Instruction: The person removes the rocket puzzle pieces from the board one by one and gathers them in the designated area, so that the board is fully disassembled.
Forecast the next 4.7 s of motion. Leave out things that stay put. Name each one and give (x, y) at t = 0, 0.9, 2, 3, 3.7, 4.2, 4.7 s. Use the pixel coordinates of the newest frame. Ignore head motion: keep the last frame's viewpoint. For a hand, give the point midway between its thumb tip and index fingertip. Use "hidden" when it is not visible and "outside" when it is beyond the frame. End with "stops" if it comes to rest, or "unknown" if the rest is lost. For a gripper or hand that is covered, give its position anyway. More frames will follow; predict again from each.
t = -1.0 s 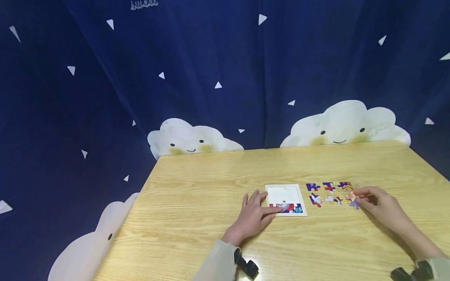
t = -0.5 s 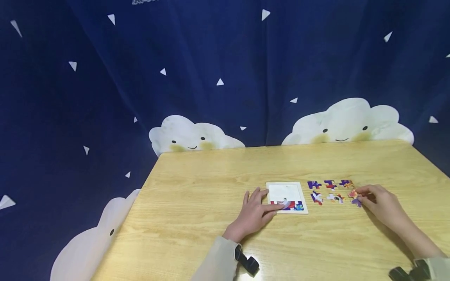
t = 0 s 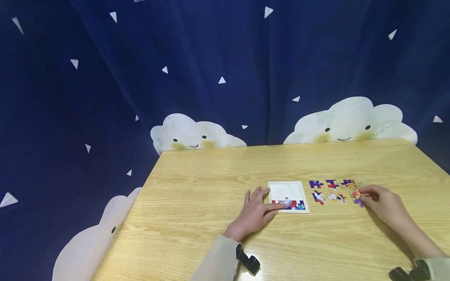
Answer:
right hand: (361, 195) (364, 196) (305, 196) (286, 197) (285, 199) (283, 203) (283, 205)

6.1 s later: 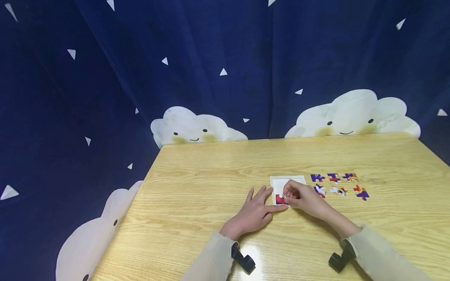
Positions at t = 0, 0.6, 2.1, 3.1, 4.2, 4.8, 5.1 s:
red corner puzzle piece: (281, 199) (280, 198) (320, 208) (325, 208) stops
right hand: (287, 198) (286, 196) (325, 204) (331, 204) (329, 205) (326, 202) (315, 200)

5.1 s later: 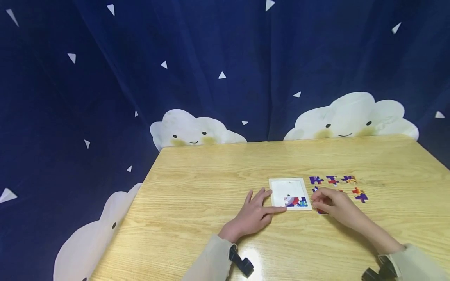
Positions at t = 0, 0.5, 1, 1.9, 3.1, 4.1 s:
right hand: (313, 203) (298, 200) (291, 200) stops

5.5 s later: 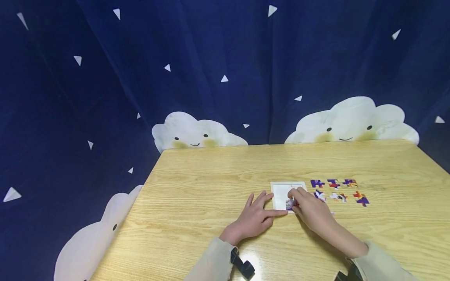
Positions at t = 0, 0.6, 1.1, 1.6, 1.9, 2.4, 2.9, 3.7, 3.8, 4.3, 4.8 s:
white and purple puzzle piece: (290, 205) (290, 205) (292, 205) (298, 206) (306, 207) (317, 209) (328, 211) (343, 212) stops
right hand: (292, 203) (294, 202) (294, 200) (301, 201) (307, 202) (318, 203) (330, 205) (344, 207) stops

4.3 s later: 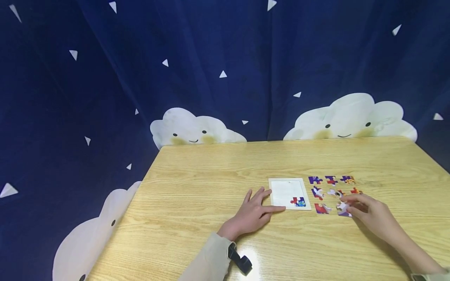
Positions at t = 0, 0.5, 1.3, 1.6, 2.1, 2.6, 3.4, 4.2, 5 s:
right hand: (345, 205) (345, 204) (343, 205) (343, 206) (343, 204) (330, 203) (305, 200) stops

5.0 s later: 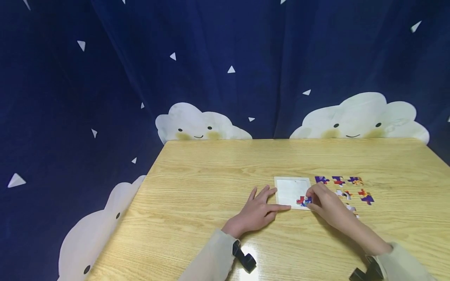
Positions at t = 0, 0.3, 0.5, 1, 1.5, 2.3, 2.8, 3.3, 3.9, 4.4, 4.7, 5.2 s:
blue and red corner puzzle piece: (304, 201) (304, 201) (304, 200) (304, 200) (308, 201) (328, 204) (340, 207) (356, 210) (371, 213) stops
right hand: (309, 201) (310, 200) (310, 199) (309, 197) (313, 198) (333, 201) (346, 203) (361, 206) (375, 209) stops

